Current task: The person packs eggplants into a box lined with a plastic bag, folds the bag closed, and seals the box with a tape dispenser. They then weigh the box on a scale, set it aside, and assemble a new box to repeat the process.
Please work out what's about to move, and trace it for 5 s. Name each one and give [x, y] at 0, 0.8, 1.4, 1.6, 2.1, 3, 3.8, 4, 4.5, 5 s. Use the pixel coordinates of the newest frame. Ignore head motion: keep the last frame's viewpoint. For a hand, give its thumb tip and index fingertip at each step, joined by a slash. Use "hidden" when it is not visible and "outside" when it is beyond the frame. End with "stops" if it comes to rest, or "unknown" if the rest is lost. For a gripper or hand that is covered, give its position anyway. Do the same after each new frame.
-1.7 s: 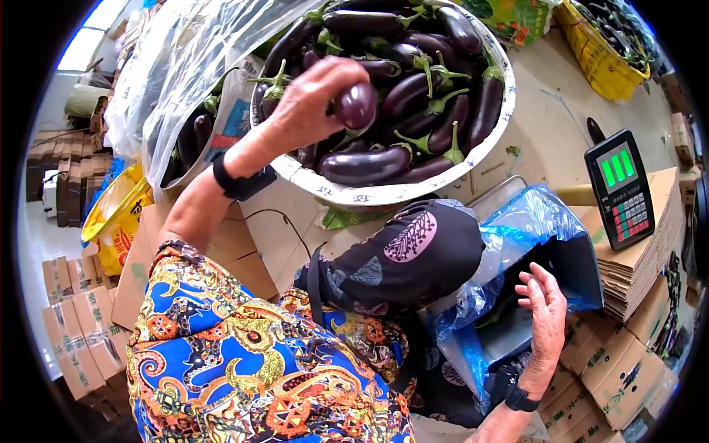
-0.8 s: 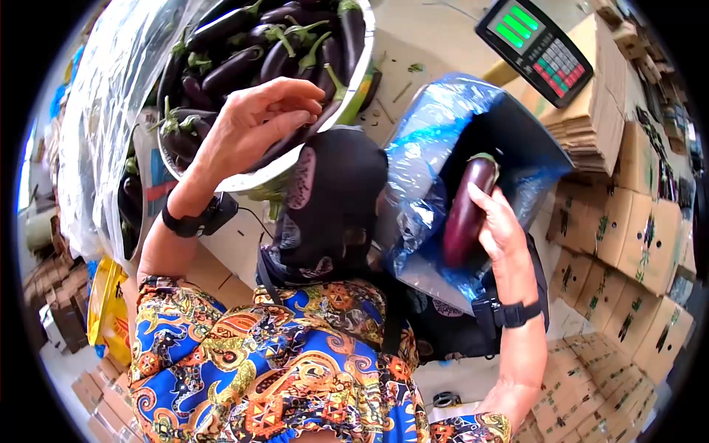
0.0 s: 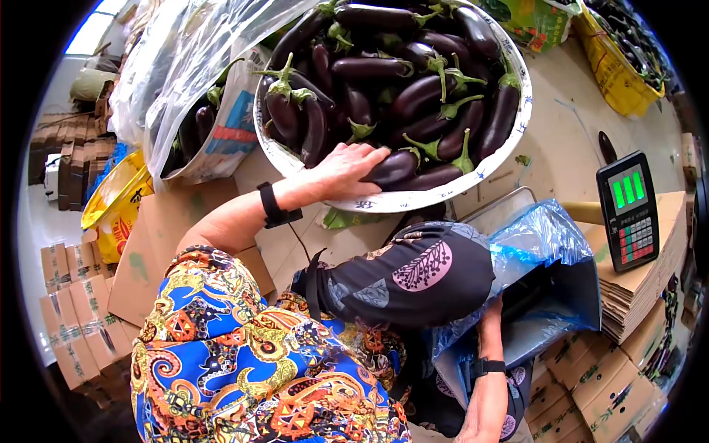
glossy reddish-purple eggplant: hidden [540, 365] [559, 380] [561, 382] [561, 397] [561, 397] [560, 392] [560, 392] [559, 390] [555, 374]
long dark purple eggplant: [369, 69] [391, 98] [416, 124] [491, 176] [486, 290] hidden hidden hidden [453, 303] [462, 306]
left hand: [372, 190]/[387, 153] [406, 91]/[417, 115] [442, 175]/[444, 137] [527, 300]/[528, 206] [483, 304]/[490, 279] [489, 317]/[508, 317] [461, 289]/[462, 283] [446, 290]/[449, 287] [444, 292]/[448, 290] [450, 297]/[453, 293]
right hand: [499, 285]/[483, 278] [567, 358]/[546, 339] [581, 389]/[573, 360] [584, 394]/[578, 358] [581, 409]/[581, 377] [580, 411]/[583, 377] [580, 405]/[581, 372] [579, 406]/[581, 374] [580, 403]/[581, 371] [581, 383]/[572, 355]

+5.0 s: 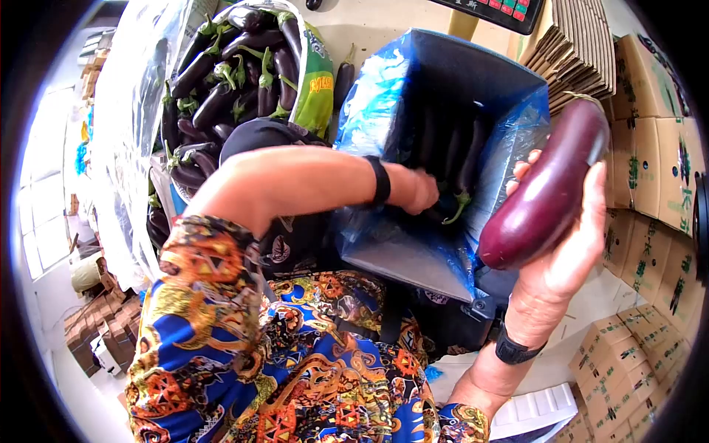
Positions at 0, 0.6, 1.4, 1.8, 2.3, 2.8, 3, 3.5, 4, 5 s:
glossy reddish-purple eggplant: [552, 188] [433, 180] hidden hidden hidden hidden hidden hidden hidden hidden
straight dark purple eggplant: hidden hidden [223, 109] [199, 115] [462, 165] [454, 197] hidden hidden hidden hidden
large plump dark eggplant: [252, 159] [252, 159] [252, 159] [252, 159] [252, 159] [252, 159] [252, 159] [255, 156] [233, 149] [258, 110]
left hand: [414, 206]/[419, 201] [213, 82]/[231, 69] [225, 106]/[227, 105] [185, 108]/[208, 87] [354, 112]/[380, 68] [248, 111]/[265, 102] [220, 122]/[232, 115] [259, 174]/[251, 144] [232, 170]/[229, 142] [252, 174]/[278, 78]
right hand: [605, 171]/[555, 145] [425, 156]/[428, 162] [440, 163]/[450, 163] [440, 103]/[445, 104] [457, 137]/[462, 128] [443, 186]/[465, 182] [451, 191]/[467, 193] [442, 162]/[453, 165] [510, 140]/[508, 141] [434, 102]/[446, 78]

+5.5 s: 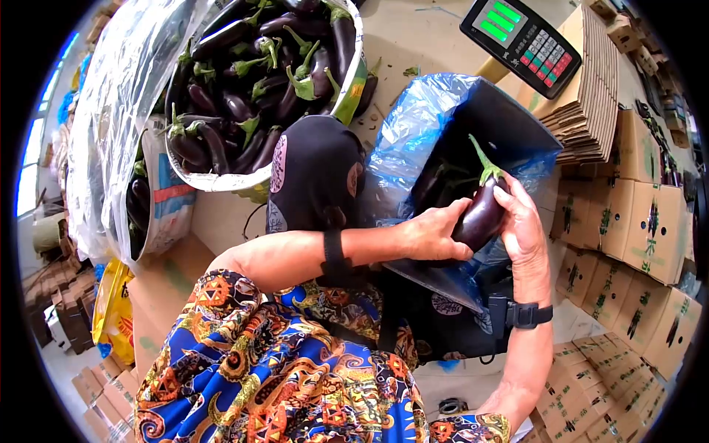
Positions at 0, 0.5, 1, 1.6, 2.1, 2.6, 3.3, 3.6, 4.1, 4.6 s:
large plump dark eggplant: [480, 217] [476, 222] [437, 218] [470, 167] [465, 170] [468, 169] hidden hidden hidden hidden
curved eggplant with long green stem: hidden hidden hidden [275, 125] [284, 121] [278, 65] [549, 166] [522, 171] [532, 188] [541, 208]
left hand: [474, 259]/[468, 200] [465, 246]/[462, 208] [434, 177]/[445, 157] [266, 123]/[273, 116] [311, 115]/[307, 96] [242, 113]/[260, 100] [416, 160]/[438, 128] [440, 171]/[462, 149] [460, 181]/[476, 169] [463, 201]/[467, 197]
right hand: [499, 187]/[492, 170] [491, 219]/[489, 186] [444, 265]/[460, 182] [443, 151]/[459, 154] [440, 171]/[464, 160] [454, 174]/[468, 164] [586, 179]/[534, 157] [542, 177]/[516, 170] [541, 183]/[529, 178] [547, 221]/[539, 203]

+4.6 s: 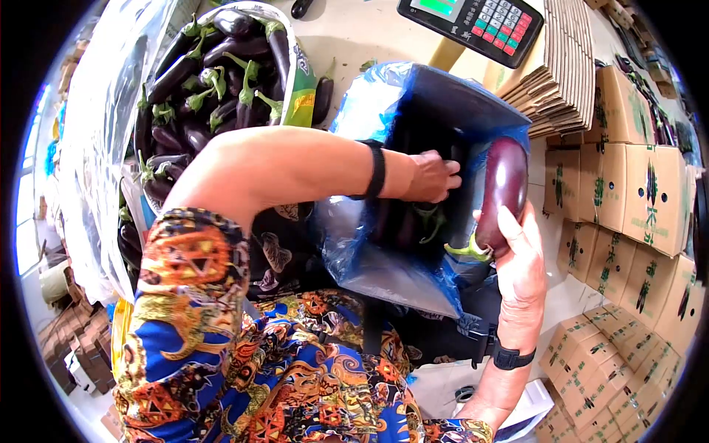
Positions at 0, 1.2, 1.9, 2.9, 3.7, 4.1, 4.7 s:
curved eggplant with long green stem: [503, 194] [438, 181] [422, 178] [425, 181] hidden hidden hidden
slender purple eggplant: [184, 183] [184, 183] [184, 183] [168, 175] [352, 219] [445, 199] [441, 183]
left hand: [429, 194]/[433, 189] [400, 197]/[401, 188] [171, 122]/[174, 109] [175, 181]/[152, 168] [321, 252]/[379, 180] [450, 167]/[444, 144] [464, 174]/[454, 152]
right hand: [508, 209]/[501, 188] [421, 193]/[452, 163] [413, 200]/[446, 167] [422, 208]/[446, 173] [505, 201]/[519, 167] [437, 252]/[452, 227] [449, 226]/[465, 204]

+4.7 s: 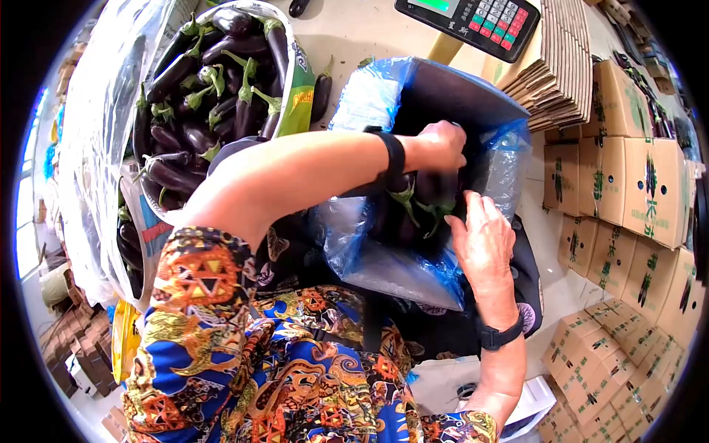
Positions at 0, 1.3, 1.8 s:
left hand: [465, 168]/[455, 146] [156, 176]/[140, 165] [204, 153]/[209, 140]
right hand: [452, 219]/[467, 198] [427, 238]/[432, 206] [428, 247]/[433, 217]

